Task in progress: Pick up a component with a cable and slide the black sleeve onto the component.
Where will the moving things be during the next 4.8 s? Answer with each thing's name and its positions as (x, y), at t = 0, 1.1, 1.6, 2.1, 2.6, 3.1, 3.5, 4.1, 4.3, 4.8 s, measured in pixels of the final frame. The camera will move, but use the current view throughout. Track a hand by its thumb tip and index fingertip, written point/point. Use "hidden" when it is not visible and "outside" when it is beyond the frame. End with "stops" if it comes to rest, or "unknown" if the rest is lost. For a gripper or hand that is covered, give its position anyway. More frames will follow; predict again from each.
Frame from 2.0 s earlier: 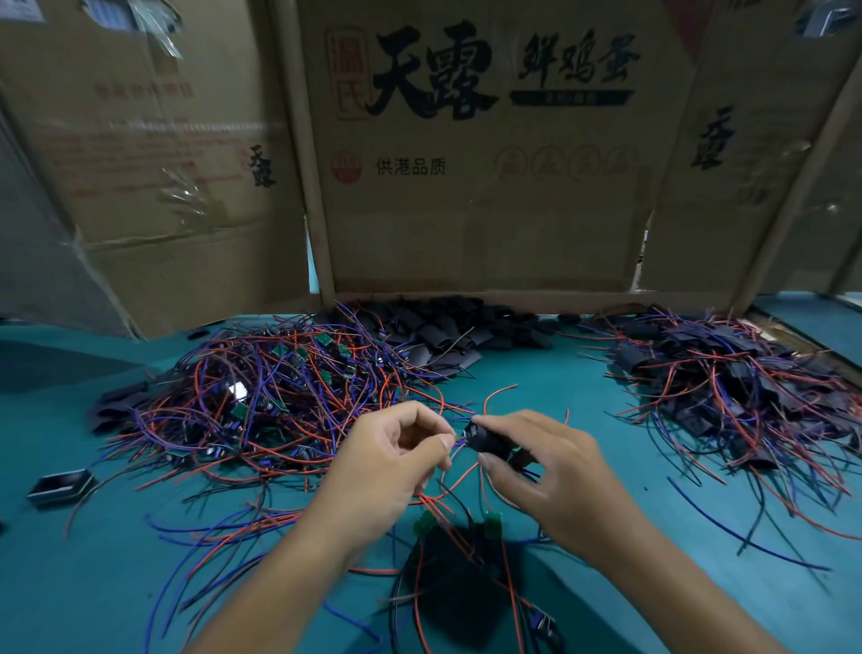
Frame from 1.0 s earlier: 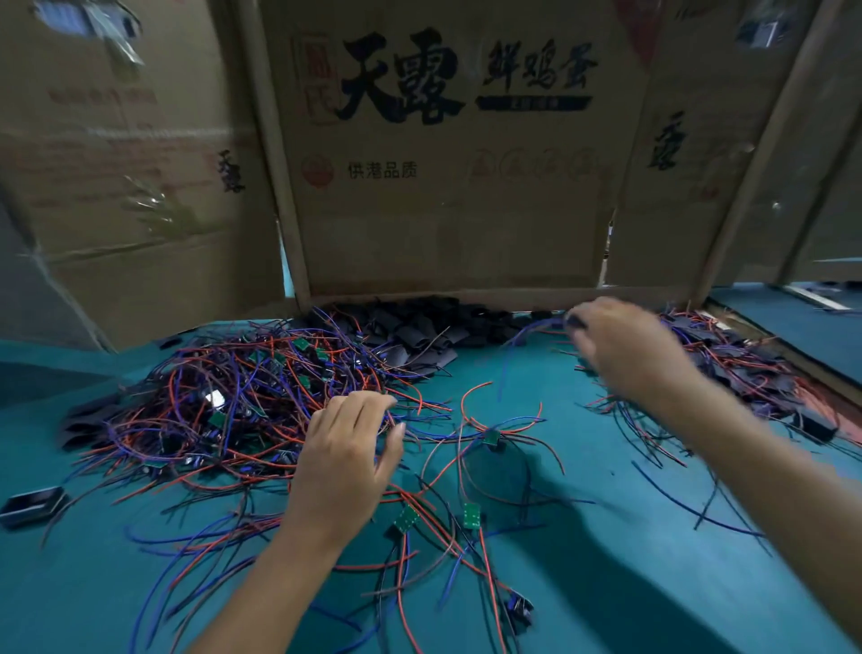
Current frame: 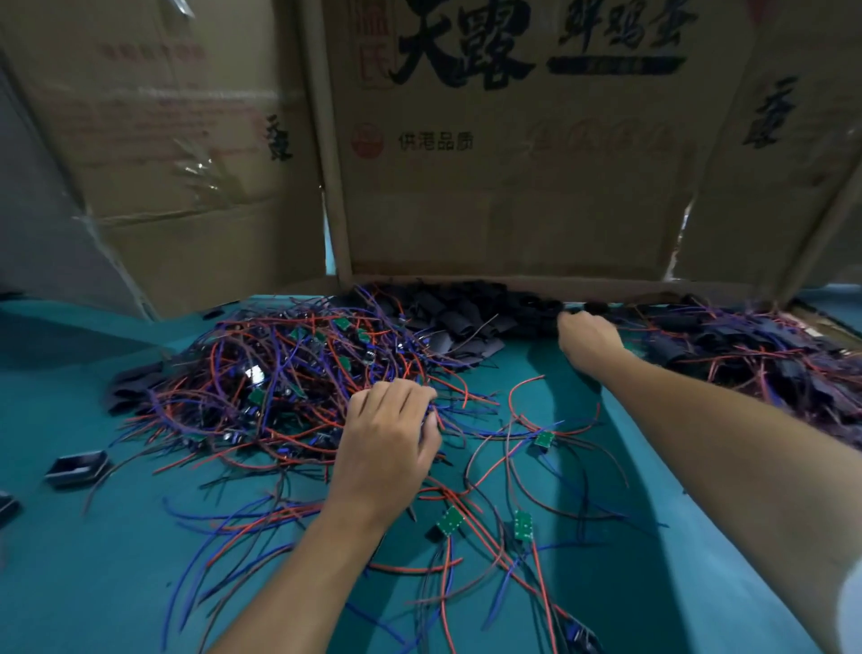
black sleeve: hidden (484, 438) (499, 426) (498, 429) (503, 425) (503, 427) (519, 418) (524, 407) (492, 430) (517, 414)
small circuit board with wires: hidden hidden hidden hidden (355, 306) (333, 225) (388, 321) (438, 444) (453, 442) (434, 443)
left hand: (429, 415)/(430, 402) (494, 443)/(489, 399) (338, 315)/(352, 314) (349, 331)/(357, 309) (354, 320)/(348, 306) (350, 229)/(333, 236) (394, 312)/(405, 339) (440, 424)/(440, 456) (474, 429)/(480, 417) (471, 427)/(458, 461)
right hand: (574, 340)/(572, 333) (480, 422)/(473, 452) (500, 418)/(474, 422) (499, 418)/(473, 425) (504, 414)/(478, 424) (504, 413)/(477, 423) (514, 408)/(506, 414) (530, 401)/(505, 395) (494, 424)/(481, 416) (517, 410)/(496, 403)

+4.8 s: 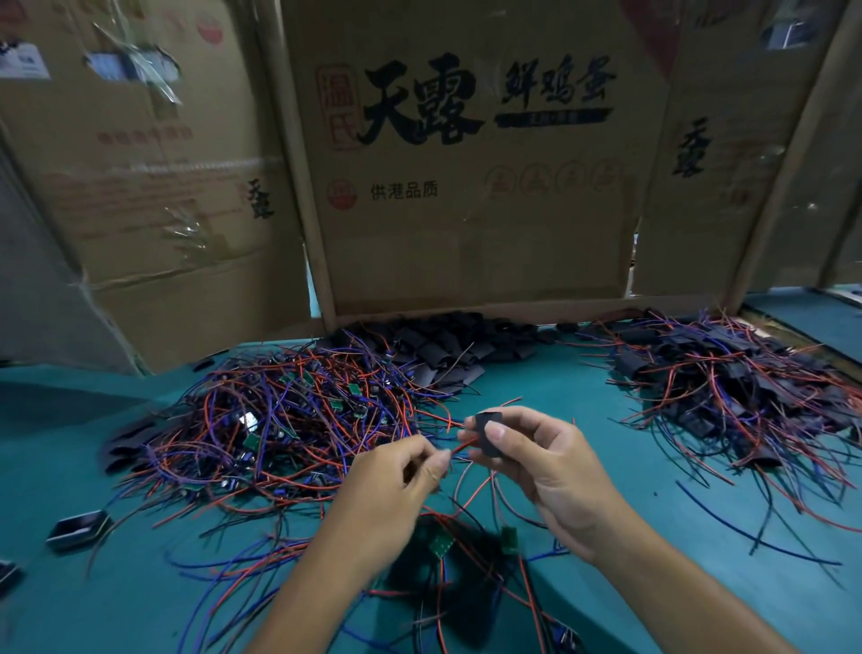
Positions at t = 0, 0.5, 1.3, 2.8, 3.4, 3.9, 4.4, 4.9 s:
black sleeve: (490, 434) (517, 410) (482, 470) (471, 479) (473, 469) (470, 471) (471, 469) (480, 469)
small circuit board with wires: (418, 468) (409, 457) (429, 475) (441, 474) (447, 464) (452, 468) (456, 467) (466, 462)
left hand: (450, 450)/(441, 483) (434, 442)/(439, 460) (456, 465)/(461, 482) (446, 483)/(454, 461) (443, 472)/(442, 467) (442, 480)/(451, 465) (444, 475)/(460, 463) (450, 472)/(465, 460)
right hand: (488, 430)/(472, 425) (513, 429)/(508, 402) (471, 489)/(462, 453) (459, 497)/(454, 469) (461, 491)/(461, 456) (461, 491)/(457, 459) (466, 490)/(462, 455) (479, 479)/(475, 466)

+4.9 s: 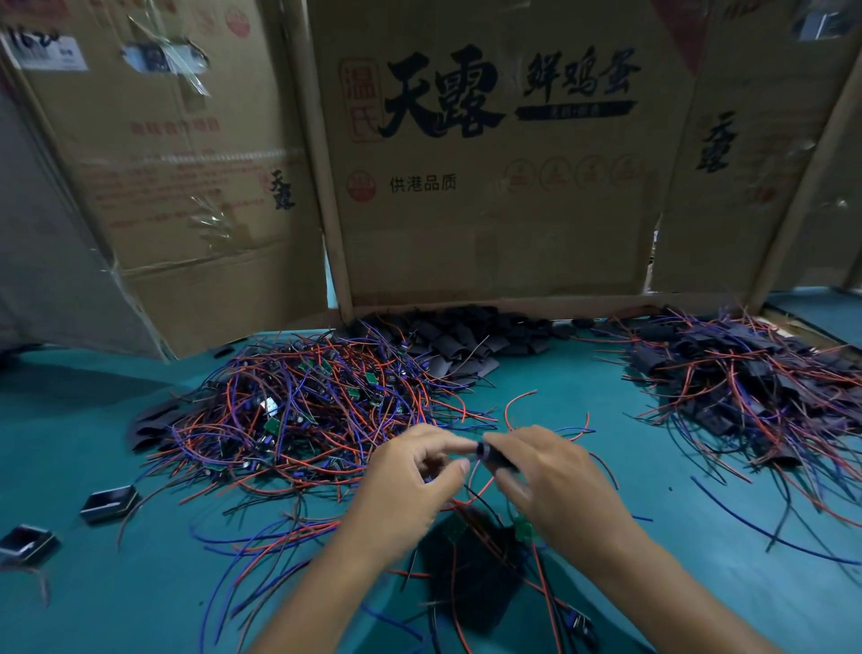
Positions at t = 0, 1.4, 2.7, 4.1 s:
black sleeve: hidden hidden (521, 441) (518, 413)
left hand: (466, 459)/(482, 448) (447, 442)/(433, 414) (385, 395)/(356, 399) (457, 424)/(441, 440)
right hand: (495, 467)/(491, 454) (475, 370)/(480, 375) (495, 438)/(500, 439) (527, 399)/(490, 402)

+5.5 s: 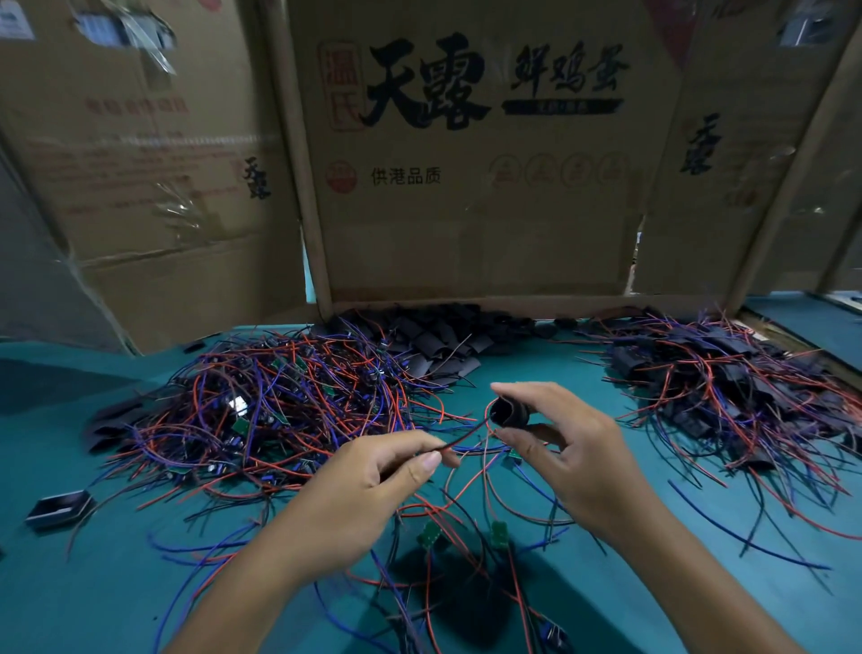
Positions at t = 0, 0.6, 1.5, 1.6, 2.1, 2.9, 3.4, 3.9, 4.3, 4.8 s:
black sleeve: (509, 413) (450, 504) (479, 480) (479, 480) (483, 472) (476, 467) (467, 477) (456, 493) (526, 409) hidden
small circuit board with wires: (401, 468) (414, 504) (410, 511) (413, 512) (435, 477) (446, 463) (445, 473) (437, 487) (515, 402) hidden
left hand: (443, 449)/(464, 460) (440, 518)/(460, 446) (424, 530)/(402, 519) (428, 532)/(407, 523) (440, 493)/(420, 482) (452, 479)/(444, 463) (449, 477)/(442, 468) (443, 491)/(430, 479) (414, 447)/(418, 455) (435, 466)/(411, 488)
right hand: (502, 431)/(492, 389) (442, 521)/(445, 496) (454, 496)/(448, 453) (455, 496)/(447, 451) (460, 493)/(456, 444) (453, 492)/(449, 454) (447, 497)/(441, 455) (443, 515)/(420, 457) (516, 413)/(517, 404) (621, 308)/(633, 302)

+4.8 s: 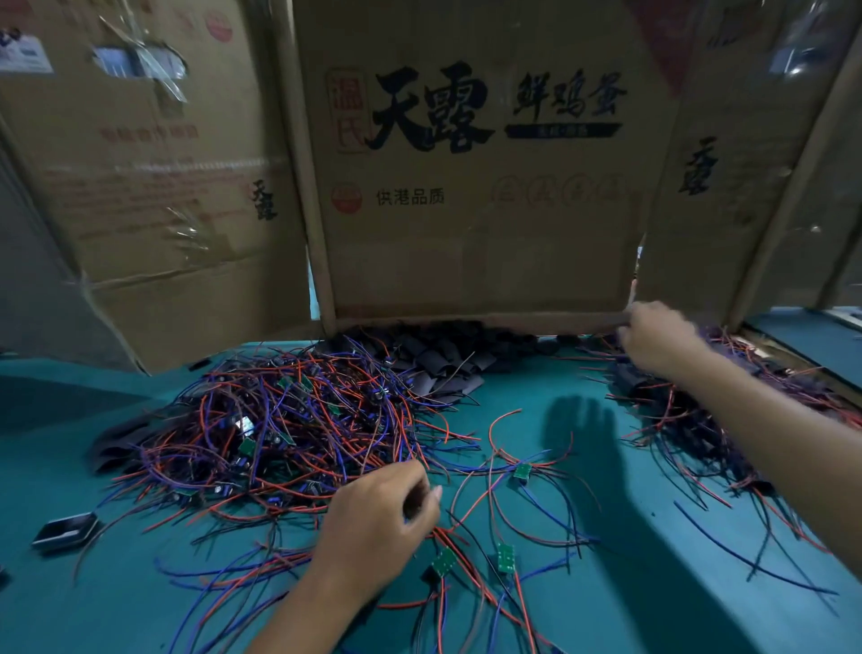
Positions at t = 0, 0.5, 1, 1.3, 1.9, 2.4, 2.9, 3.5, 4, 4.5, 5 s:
black sleeve: hidden hidden (523, 366) (518, 365) (467, 490) (491, 505) (500, 478) (505, 468) (505, 446) (522, 445) (523, 450)
small circuit board with wires: hidden hidden hidden hidden hidden hidden hidden (344, 380) (367, 431) (363, 476) (361, 470)
left hand: (442, 489)/(417, 511) (433, 475)/(413, 497) (427, 472)/(407, 494) (428, 467)/(412, 492) (498, 528)/(459, 450) (513, 551)/(500, 453) (392, 381)/(364, 397) (349, 357)/(368, 350) (383, 406)/(390, 435) (403, 463)/(399, 479) (397, 450)/(398, 462)
right hand: (623, 327)/(635, 321) (549, 355)/(551, 333) (511, 374)/(519, 360) (526, 369)/(522, 362) (464, 471)/(468, 484) (483, 495)/(487, 496) (501, 480)/(490, 468) (507, 474)/(490, 461) (505, 463)/(498, 445) (515, 466)/(508, 423) (504, 471)/(514, 434)

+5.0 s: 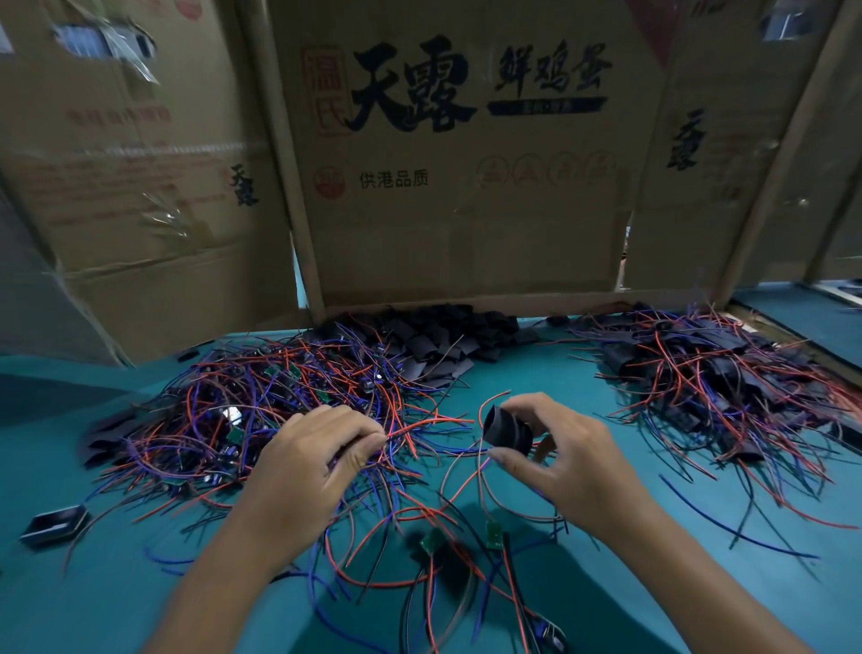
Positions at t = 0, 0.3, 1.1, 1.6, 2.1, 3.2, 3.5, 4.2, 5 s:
black sleeve: (508, 430) (503, 428) (505, 423) (495, 447) (472, 467) (474, 467) (475, 459) (463, 474) (572, 349)
small circuit board with wires: (345, 454) (351, 468) (347, 475) (342, 466) (426, 471) (438, 463) (434, 459) (434, 469) (561, 352)
left hand: (380, 433)/(383, 446) (396, 446)/(398, 457) (398, 455)/(393, 472) (388, 445)/(385, 460) (436, 476)/(447, 464) (448, 477)/(431, 470) (440, 465)/(429, 461) (437, 484)/(427, 468) (378, 440)/(377, 452)
right hand: (489, 451)/(499, 414) (483, 450)/(494, 416) (510, 442)/(493, 406) (501, 463)/(477, 427) (462, 494)/(462, 450) (465, 489)/(458, 442) (466, 480)/(462, 433) (456, 497)/(447, 446) (579, 359)/(565, 346)

